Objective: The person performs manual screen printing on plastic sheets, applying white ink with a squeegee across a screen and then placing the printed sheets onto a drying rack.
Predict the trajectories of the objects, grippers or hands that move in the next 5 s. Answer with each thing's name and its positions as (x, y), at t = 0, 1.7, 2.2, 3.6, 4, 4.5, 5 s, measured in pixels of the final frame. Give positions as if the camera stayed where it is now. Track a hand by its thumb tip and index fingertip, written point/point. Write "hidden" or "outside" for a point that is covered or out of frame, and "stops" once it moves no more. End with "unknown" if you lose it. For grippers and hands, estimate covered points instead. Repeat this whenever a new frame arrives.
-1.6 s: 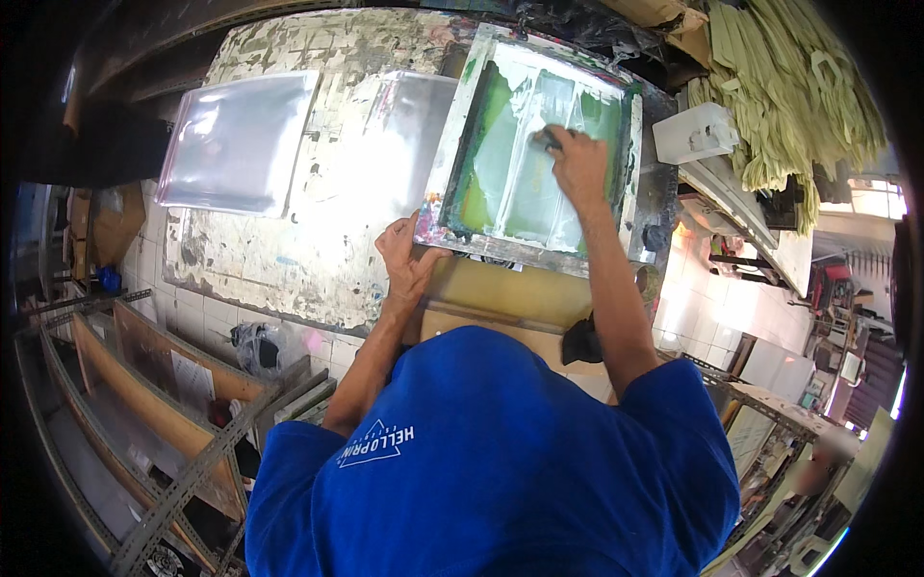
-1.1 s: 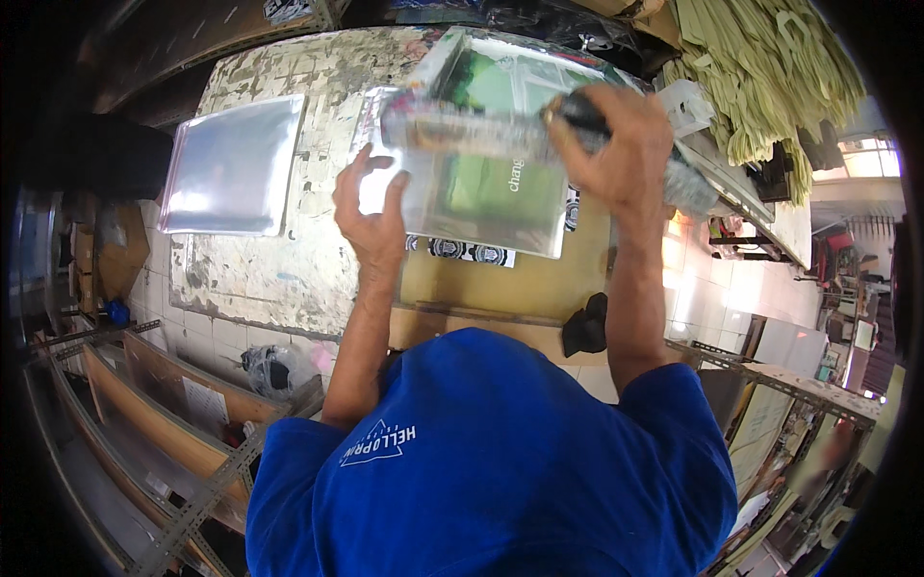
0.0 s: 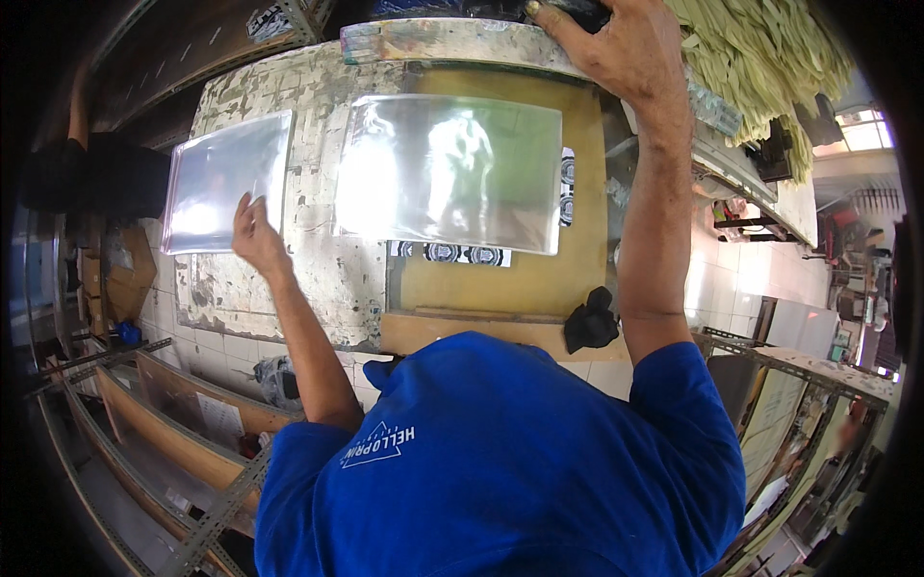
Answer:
screen printing frame: (527, 43) (505, 146) (508, 146) (536, 17) (536, 17) (542, 18) (534, 21)
small dark squeegee: (575, 12) (504, 200) (519, 108) outside outside outside outside
clear plastic sheet: (368, 170) (232, 190) (232, 190) (232, 190) (232, 190) hidden hidden
clear plastic sheet: (453, 173) (453, 173) (453, 173) (453, 173) (446, 175) (431, 170) (257, 187)
left hand: (258, 203)/(258, 196) (446, 262)/(405, 227) (448, 262)/(405, 225) (389, 227)/(363, 216) (392, 223)/(376, 220) (326, 172)/(324, 170) (212, 251)/(215, 256)
right hand: (543, 10)/outside (504, 215)/(498, 174) (520, 120)/(514, 92) outside outside outside outside

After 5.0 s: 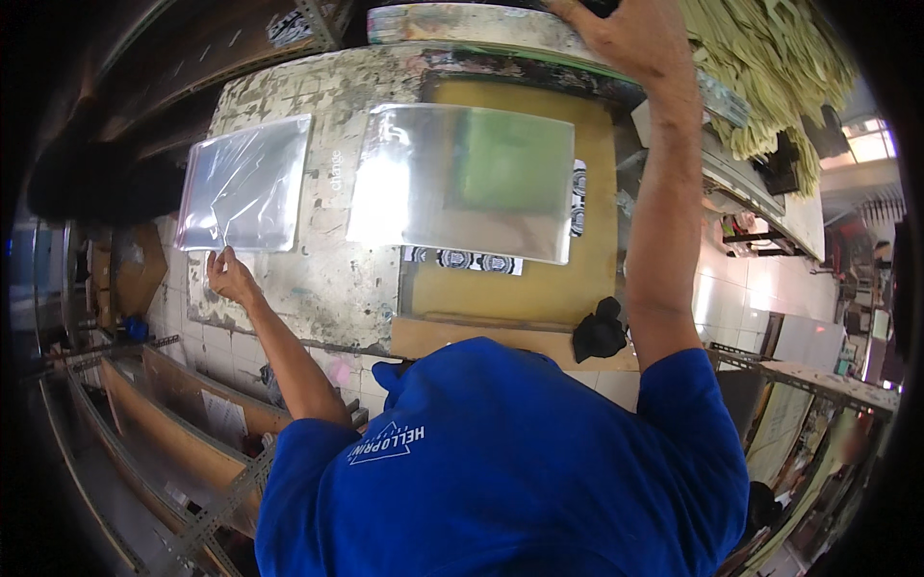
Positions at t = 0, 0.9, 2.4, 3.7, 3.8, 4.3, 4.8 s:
screen printing frame: (549, 35) (527, 146) (519, 153) (558, 47) stops
small dark squeegee: (595, 6) (542, 188) (532, 216) hidden hidden hidden hidden
clear plastic sheet: (465, 180) (465, 180) (465, 180) (465, 180) (465, 180) (497, 179) (489, 176)
left hand: (227, 248)/(230, 253) (461, 237)/(416, 188) (451, 256)/(413, 224) (422, 257)/(413, 241) (420, 255)/(408, 238) (386, 233)/(369, 228) (330, 182)/(332, 175)
right hand: outside (543, 195)/(543, 170) (526, 229)/(525, 201) outside outside outside/(583, 2) outside

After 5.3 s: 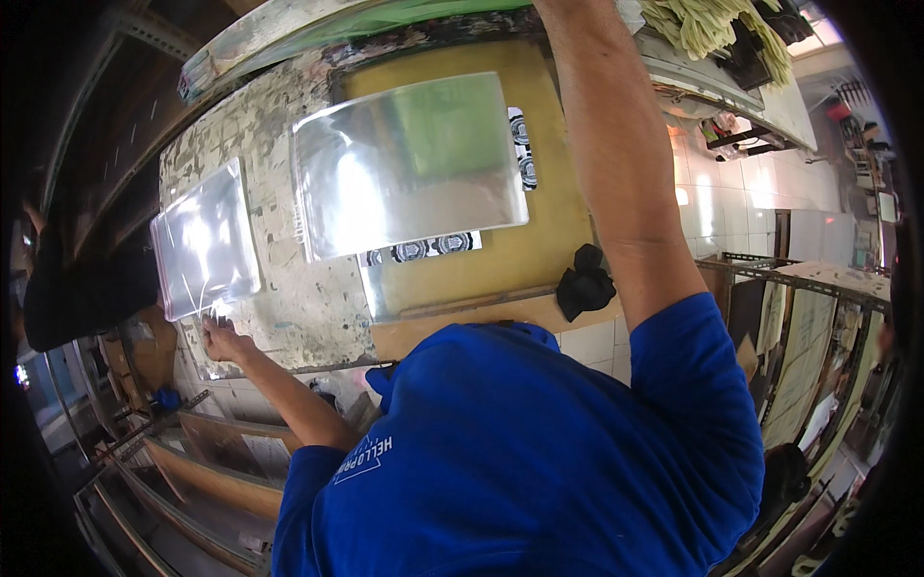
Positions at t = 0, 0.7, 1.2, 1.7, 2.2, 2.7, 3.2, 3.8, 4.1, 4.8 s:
screen printing frame: (419, 14) (414, 44) (439, 131) (445, 132) (445, 127) (433, 124) (394, 46) (377, 22) (383, 20) (394, 39)
small dark squeegee: hidden hidden (456, 167) (459, 172) (447, 83) (465, 192) outside outside hidden hidden
clear plastic sheet: (231, 238) (211, 258) (211, 258) (211, 258) (211, 258) (211, 258) (211, 258) hidden hidden hidden
clear plastic sheet: (411, 166) (411, 166) (411, 166) (411, 166) (411, 166) (411, 166) (411, 166) (393, 171) (345, 179) (242, 254)
left hand: (204, 316)/(207, 318) (227, 256)/(208, 255) (408, 250)/(358, 225) (422, 257)/(371, 237) (423, 256)/(370, 236) (401, 242)/(349, 224) (334, 236)/(316, 235) (312, 208)/(309, 206) (249, 232)/(249, 226) (204, 332)/(211, 336)
right hand: outside (383, 6)/outside (450, 175)/(452, 148) (465, 189)/(445, 148) (451, 92)/(439, 70) (462, 204)/(452, 170) (386, 10)/outside outside outside outside

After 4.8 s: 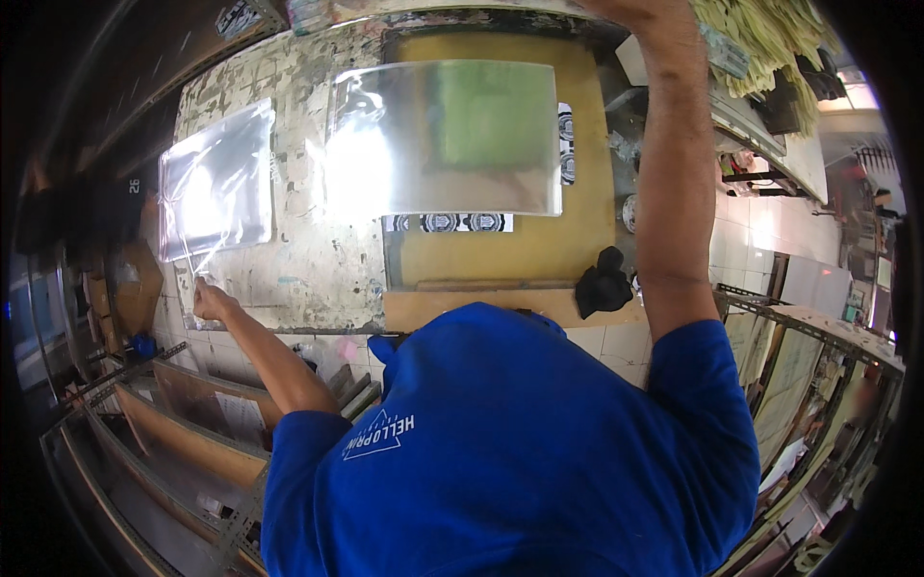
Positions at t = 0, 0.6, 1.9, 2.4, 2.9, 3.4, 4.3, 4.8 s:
screen printing frame: (505, 6) (483, 22) (493, 112) (490, 105) (501, 79) outside outside outside
small dark squeegee: hidden outside (509, 91) (504, 99) (529, 132) hidden hidden hidden
clear plastic sheet: (253, 202) (226, 190) stops
left hand: (199, 279)/(204, 284) (300, 158)/(278, 145) (443, 233)/(402, 203) (443, 231)/(400, 201) (413, 184)/(355, 151) (394, 217)/(366, 201) (386, 221)/(362, 208) (372, 214)/(355, 210)
right hand: outside outside (514, 105)/(501, 68) (512, 111)/(500, 90) (507, 139)/(527, 100) outside outside outside

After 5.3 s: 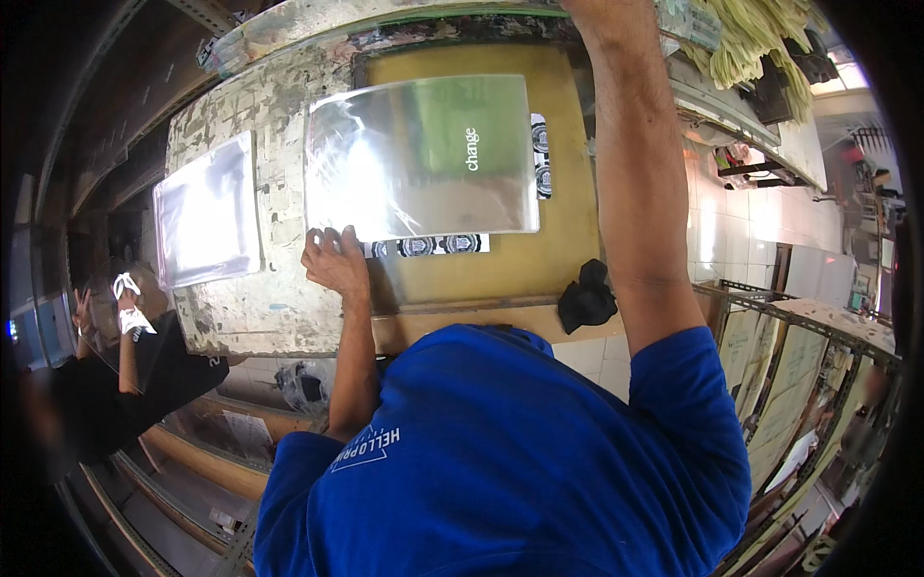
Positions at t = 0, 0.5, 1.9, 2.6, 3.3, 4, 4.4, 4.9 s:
screen printing frame: (440, 10) (446, 7) (417, 94) (462, 129) (460, 127) (433, 90) outside outside
small dark squeegee: hidden hidden (502, 79) (481, 170) (481, 97) (495, 84) hidden hidden
clear plastic sheet: (422, 159) (413, 157) (211, 219) stops
clear plastic sheet: hidden hidden (343, 170) (343, 170) (343, 170) (343, 170) (343, 170) (417, 159)
left hand: (346, 230)/(337, 231) (305, 194)/(302, 192) (371, 183)/(293, 147) (424, 251)/(383, 226) (423, 251)/(379, 224) (349, 191)/(309, 169) (360, 230)/(340, 224) (348, 212)/(343, 210)
right hand: outside outside (469, 87)/(485, 44) (488, 187)/(472, 144) (487, 105)/(478, 86) (464, 108)/(488, 60) outside outside

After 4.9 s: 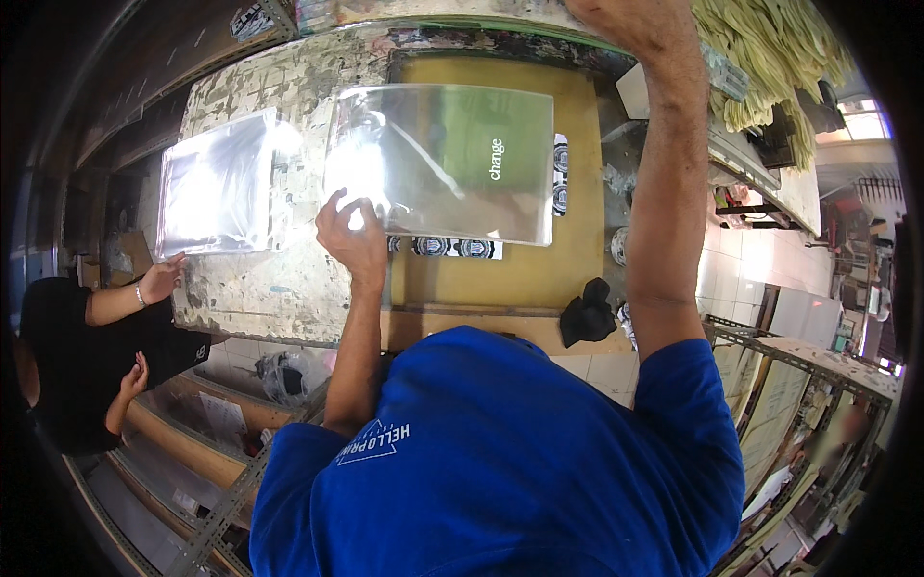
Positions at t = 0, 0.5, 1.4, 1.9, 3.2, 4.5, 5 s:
screen printing frame: (505, 12) (512, 10) (479, 6) (478, 125) (496, 133) (475, 33) (471, 30)
small dark squeegee: hidden hidden outside (543, 160) (509, 126) outside (584, 2)
clear plastic sheet: (440, 162) (381, 160) (221, 203) (209, 202) stops
left hand: (365, 204)/(361, 201) (272, 180)/(272, 179) (197, 255)/(181, 267) (447, 217)/(384, 164) (438, 253)/(393, 219) unknown
right hand: outside outside outside (535, 164)/(534, 135) (514, 137)/(505, 117) (527, 3)/outside (534, 8)/outside

